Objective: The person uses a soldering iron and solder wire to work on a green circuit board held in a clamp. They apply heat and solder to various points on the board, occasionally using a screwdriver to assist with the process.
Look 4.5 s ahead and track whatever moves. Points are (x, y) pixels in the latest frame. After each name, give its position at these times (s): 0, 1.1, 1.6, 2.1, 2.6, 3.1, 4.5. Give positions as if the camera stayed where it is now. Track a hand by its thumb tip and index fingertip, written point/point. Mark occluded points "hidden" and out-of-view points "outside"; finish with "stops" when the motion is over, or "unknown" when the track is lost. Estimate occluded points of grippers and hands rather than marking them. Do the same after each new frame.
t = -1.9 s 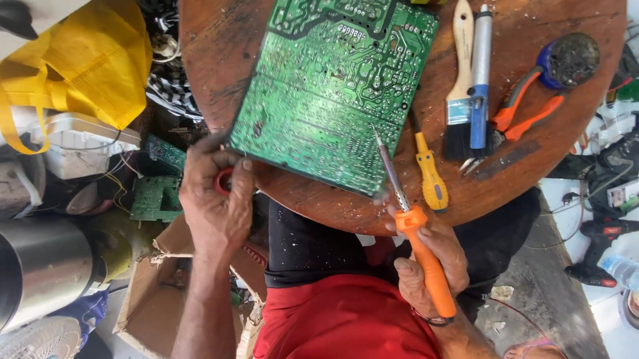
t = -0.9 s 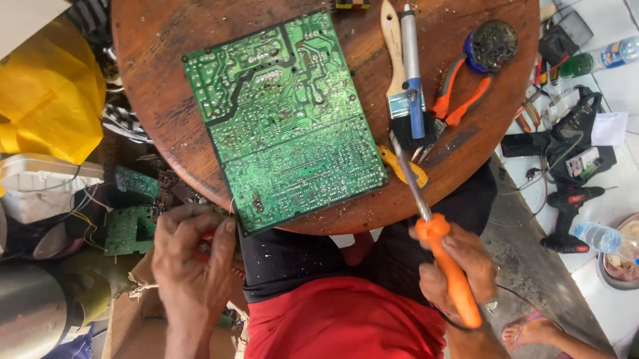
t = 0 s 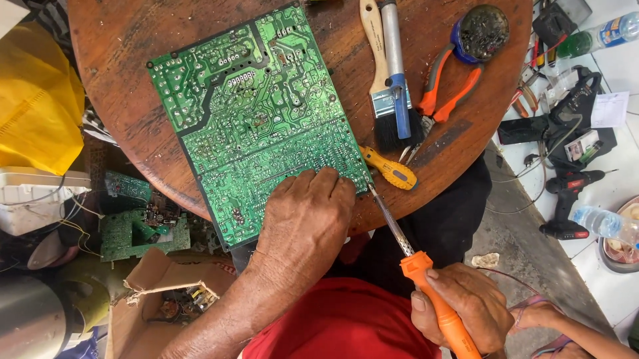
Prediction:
orange soldering iron: (418, 269) (411, 271) (414, 270) (409, 263) (405, 264) (407, 265) (423, 258)
left hand: (327, 197)/(336, 208) (333, 195)/(336, 204) (333, 190)/(337, 200) (334, 191)/(338, 200) (337, 191)/(339, 199) stops
right hand: (417, 291)/(431, 275) (410, 292)/(421, 274) (416, 292)/(427, 274) (410, 285)/(420, 266) (402, 285)/(416, 268) (404, 286)/(415, 268) (434, 277)/(441, 262)

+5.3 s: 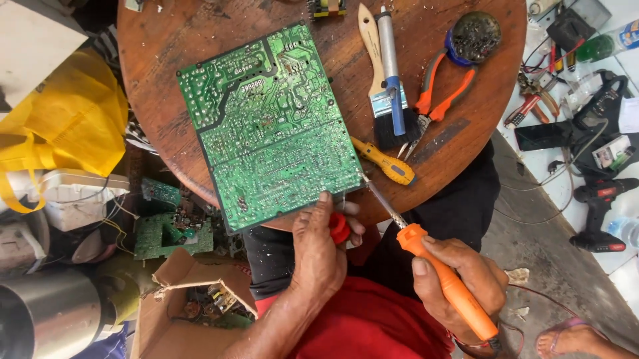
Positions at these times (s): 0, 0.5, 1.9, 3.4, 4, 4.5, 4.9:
large green circuit board: (271, 128) (217, 101) (216, 111) (196, 108) (203, 97) (211, 96) (247, 97)
orange soldering iron: (414, 240) (271, 179) outside outside stops
red solder wire spool: (338, 228) (275, 229) (321, 199) stops
yellow screwdriver: (376, 157) (376, 157) (376, 157) (352, 208) (362, 211) (373, 208) (358, 222)
left hand: (325, 193)/(346, 212) (262, 202)/(261, 194) (347, 219)/(332, 185) (229, 183)/(182, 158) (221, 178)/(178, 143) (239, 174)/(226, 164) (212, 192)/(219, 168)
right hand: (419, 261)/(431, 242) (316, 178)/(306, 160) outside (368, 229)/(364, 198) (391, 234)/(387, 205) (404, 241)/(395, 204) (389, 255)/(382, 217)

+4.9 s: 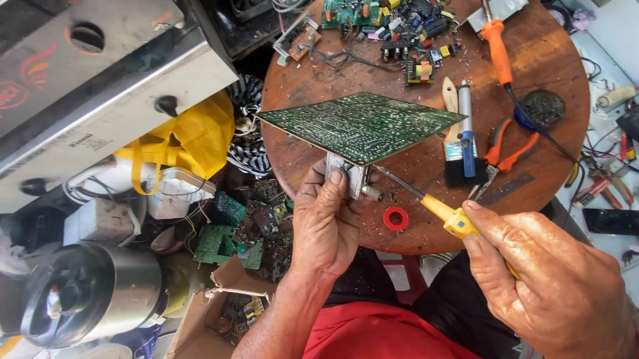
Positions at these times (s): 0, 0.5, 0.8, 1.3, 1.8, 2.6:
large green circuit board: (361, 124) (365, 126) (365, 125) (363, 124) (362, 122) (328, 127)
yellow screwdriver: (444, 212) (438, 211) (441, 208) (430, 208) (443, 200) (437, 221)
left hand: (341, 174)/(342, 163) (340, 178)/(341, 166) (344, 176)/(340, 170) (341, 177)/(330, 170) (340, 173)/(335, 168) (335, 178)/(324, 170)
right hand: (470, 235)/(468, 205) (468, 238)/(464, 204) (470, 240)/(471, 199) (451, 243)/(453, 197) (476, 220)/(473, 188) (472, 260)/(459, 212)

